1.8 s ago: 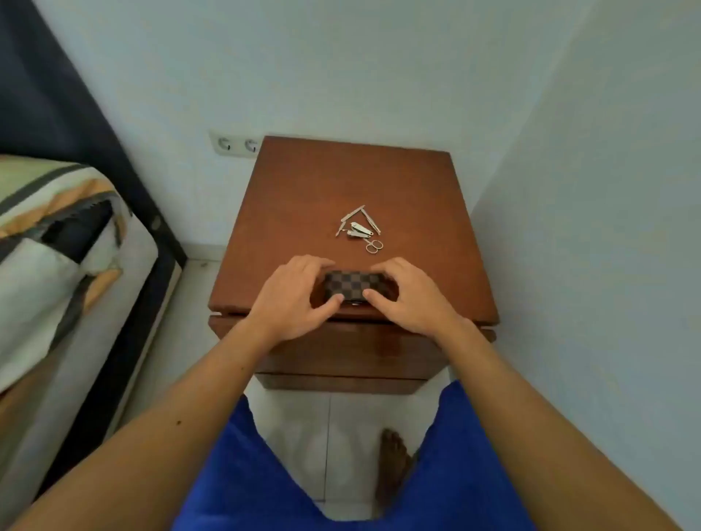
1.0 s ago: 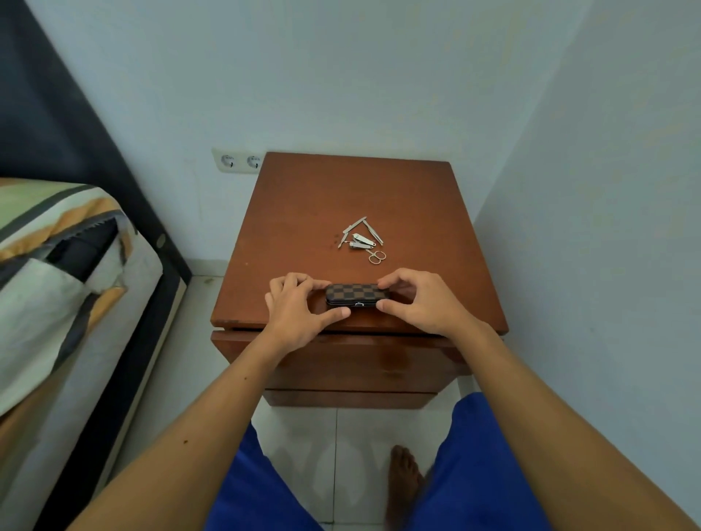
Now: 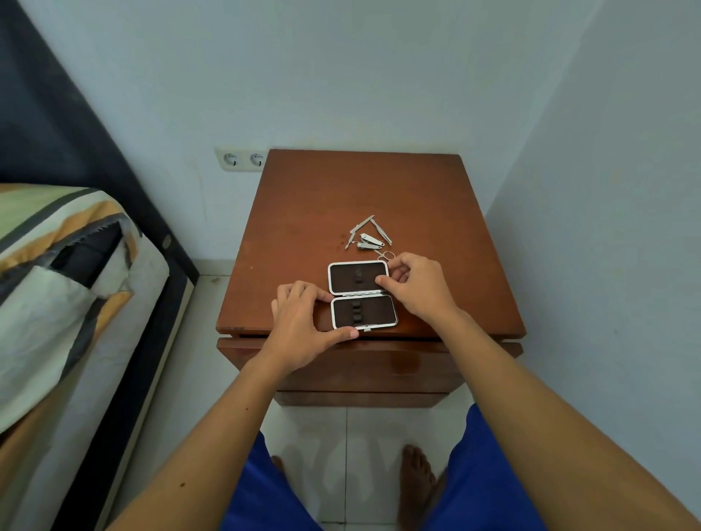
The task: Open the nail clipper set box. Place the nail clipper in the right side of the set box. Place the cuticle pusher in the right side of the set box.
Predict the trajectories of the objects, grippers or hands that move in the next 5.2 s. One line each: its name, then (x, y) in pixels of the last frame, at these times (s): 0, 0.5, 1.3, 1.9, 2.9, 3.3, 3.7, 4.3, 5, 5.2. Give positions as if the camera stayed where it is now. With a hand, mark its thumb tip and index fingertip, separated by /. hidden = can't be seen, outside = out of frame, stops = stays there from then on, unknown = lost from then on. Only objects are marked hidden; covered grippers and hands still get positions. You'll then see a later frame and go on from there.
silver nail clipper: (367, 245) (367, 245) (367, 245) (366, 244) (377, 291) (382, 298) (382, 308) stops
silver nail clipper: (372, 239) (372, 239) (372, 239) (372, 239) (372, 239) (372, 239) (372, 239) (370, 240) (391, 246) (398, 284)
left hand: (357, 328)/(331, 299) (341, 278)/(331, 269) (345, 312)/(326, 321) stops
right hand: (378, 278)/(386, 271) (391, 317)/(401, 315) (389, 276)/(394, 277) (361, 245)/(357, 239) (366, 291)/(379, 279) (376, 302)/(377, 284) (379, 320)/(377, 295) (373, 234)/(372, 232) (386, 263)/(390, 245) (389, 280)/(399, 272)

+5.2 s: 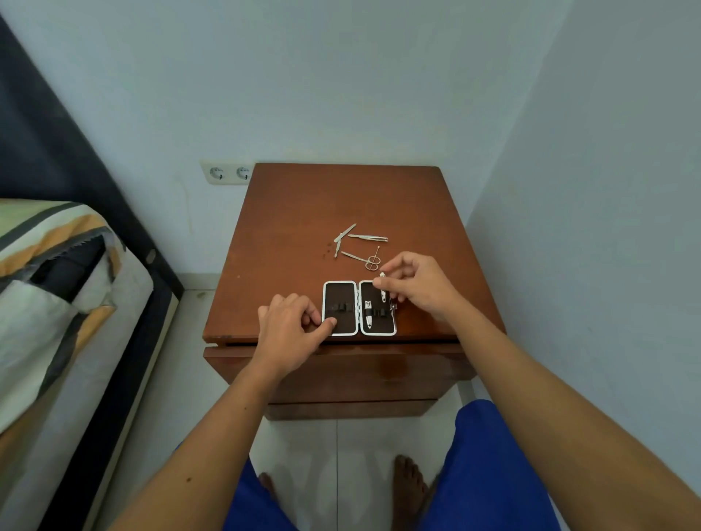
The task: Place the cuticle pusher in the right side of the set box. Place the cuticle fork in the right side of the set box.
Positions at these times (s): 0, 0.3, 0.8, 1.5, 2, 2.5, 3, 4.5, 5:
silver nail clipper: (383, 288) (379, 298) (383, 313) stops
thin metal pick: (377, 254) (377, 254) (377, 254) (377, 253) (380, 254) (348, 283) (336, 295) (336, 298) (337, 303)
left hand: (332, 316)/(314, 325) (333, 314)/(315, 324) (332, 315)/(314, 325) (332, 316)/(314, 324) (333, 315)/(313, 324) (333, 316)/(313, 324) (333, 316)/(314, 324) (333, 317)/(314, 325) (332, 315)/(320, 310)
right hand: (375, 285)/(384, 277) (369, 302)/(379, 291) (380, 323)/(380, 298) (369, 256)/(383, 241) (376, 258)/(376, 242) (352, 283)/(346, 283) (338, 292)/(333, 286) (333, 287)/(334, 273) (332, 296)/(333, 280)

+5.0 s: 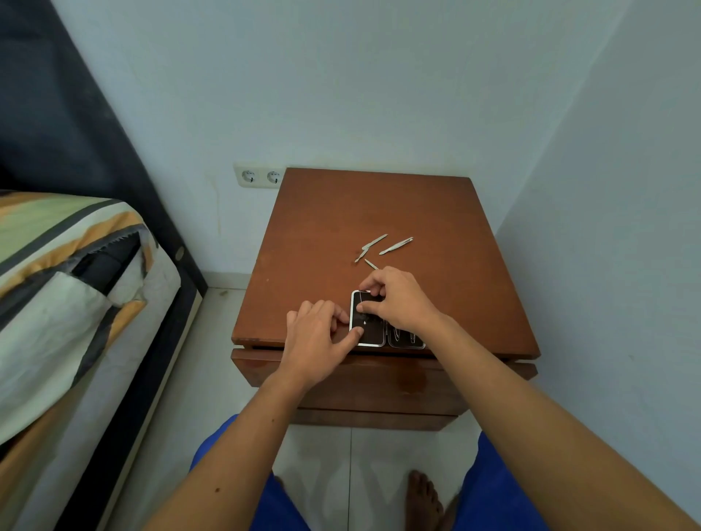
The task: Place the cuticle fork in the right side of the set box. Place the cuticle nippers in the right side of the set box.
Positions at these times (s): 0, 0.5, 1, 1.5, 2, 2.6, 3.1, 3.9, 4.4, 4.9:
small silver scissors: (375, 267) (375, 267) (375, 267) (375, 267) (381, 270) (410, 280) (407, 293) (406, 314) stops
left hand: (360, 324)/(347, 318) (363, 342)/(353, 287) (363, 344)/(354, 284) (367, 344)/(354, 285) (370, 344)/(356, 285) stops
right hand: (359, 305)/(360, 289) (358, 305)/(356, 293) (361, 331)/(359, 304) (374, 304)/(373, 289) (385, 281)/(391, 274) (415, 274)/(410, 266) (405, 286)/(404, 279) (400, 319)/(398, 295) (404, 279)/(402, 271) (391, 252)/(389, 252)

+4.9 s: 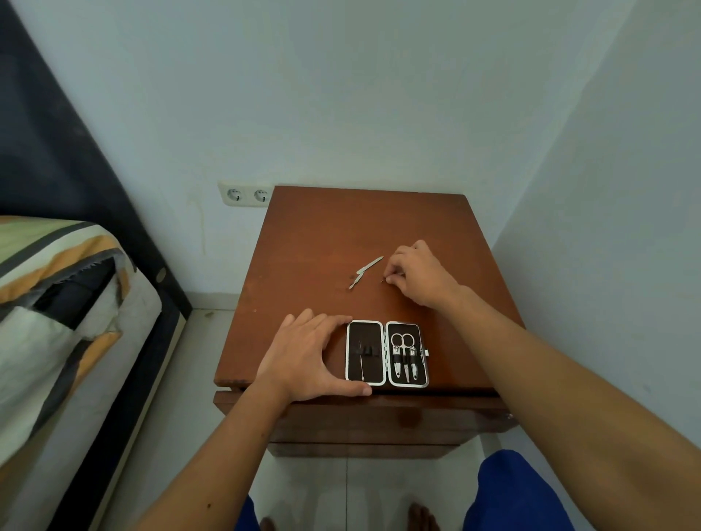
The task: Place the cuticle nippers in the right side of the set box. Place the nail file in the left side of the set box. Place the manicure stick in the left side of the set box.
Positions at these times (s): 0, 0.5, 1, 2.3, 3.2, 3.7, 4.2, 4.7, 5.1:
silver tweezers: (391, 276) (382, 296) (371, 323) (367, 350) stops
double-ended metal cuticle pusher: (356, 280) (356, 280) (356, 280) (356, 280) (361, 289) (359, 295) (366, 296) (358, 316) (357, 325)
right hand: (388, 277)/(385, 277) (381, 284)/(381, 274) (366, 311)/(369, 303) (363, 364)/(366, 324) (351, 296)/(362, 269) (350, 302)/(354, 278) (361, 299)/(363, 279) (355, 314)/(359, 291) (350, 332)/(357, 308)

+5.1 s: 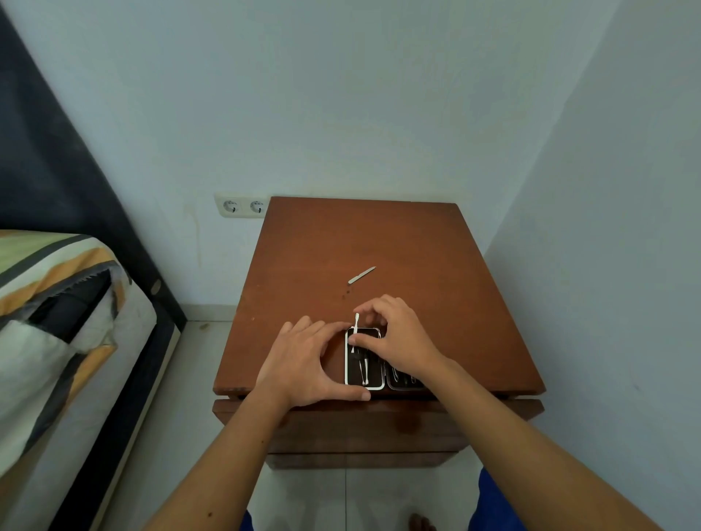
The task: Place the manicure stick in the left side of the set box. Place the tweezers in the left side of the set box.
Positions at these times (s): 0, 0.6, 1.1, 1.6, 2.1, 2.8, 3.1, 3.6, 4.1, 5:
double-ended metal cuticle pusher: (355, 332) (355, 357) stops
flat metal nail file: (361, 275) (361, 275) (361, 275) (361, 275) (361, 275) (376, 286) (383, 317) (375, 347) (376, 360) (374, 347)
left hand: (371, 395)/(350, 325) (371, 395)/(350, 324) (372, 395)/(350, 324) (372, 396)/(351, 323) (371, 396)/(349, 323) (370, 395)/(348, 322) (371, 395)/(349, 323) (371, 395)/(349, 323) (371, 395)/(349, 324) (360, 360)/(350, 327)
right hand: (348, 338)/(354, 315) (352, 369)/(350, 329) (359, 377)/(357, 338) (363, 380)/(357, 338) (367, 277)/(354, 271) (378, 292)/(381, 289) (381, 306)/(380, 300) (368, 334)/(370, 324) (373, 362)/(372, 332) (422, 350)/(422, 336)

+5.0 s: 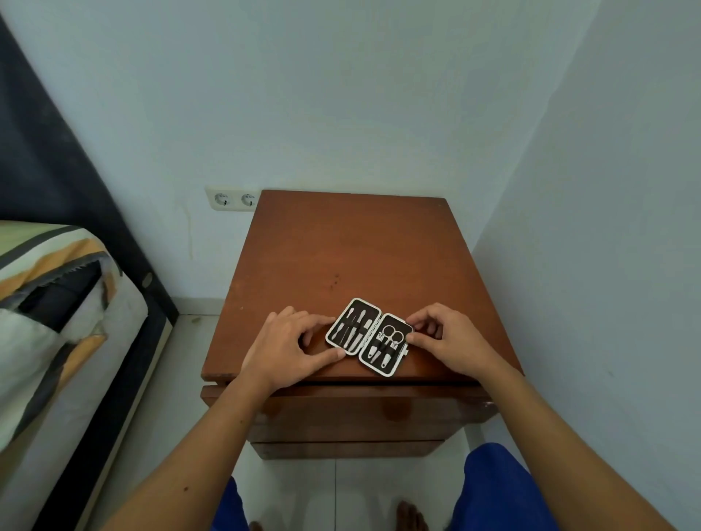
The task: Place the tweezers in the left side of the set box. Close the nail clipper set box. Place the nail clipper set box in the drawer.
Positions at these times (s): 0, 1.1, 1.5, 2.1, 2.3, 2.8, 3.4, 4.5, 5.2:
checkered manicure case: (369, 337) (359, 339) (364, 354) stops
wooden nightstand drawer: (356, 415) (356, 415) (356, 415) (356, 415) (356, 415) (356, 415) (358, 424) (370, 509) (370, 509)
left hand: (345, 347)/(336, 316) (322, 313)/(331, 301) (333, 349)/(336, 339) (347, 358)/(345, 339) (345, 362)/(344, 343) (307, 362)/(294, 344) (235, 389)/(209, 379) (227, 441)/(195, 412) (320, 328)/(294, 296)
right hand: (406, 338)/(407, 325) (385, 321)/(384, 312) (394, 347)/(391, 336) (375, 355)/(374, 347) (374, 359)/(376, 355) (409, 368)/(413, 348) (469, 390)/(507, 367) (470, 447)/(497, 410) (372, 379)/(374, 330)

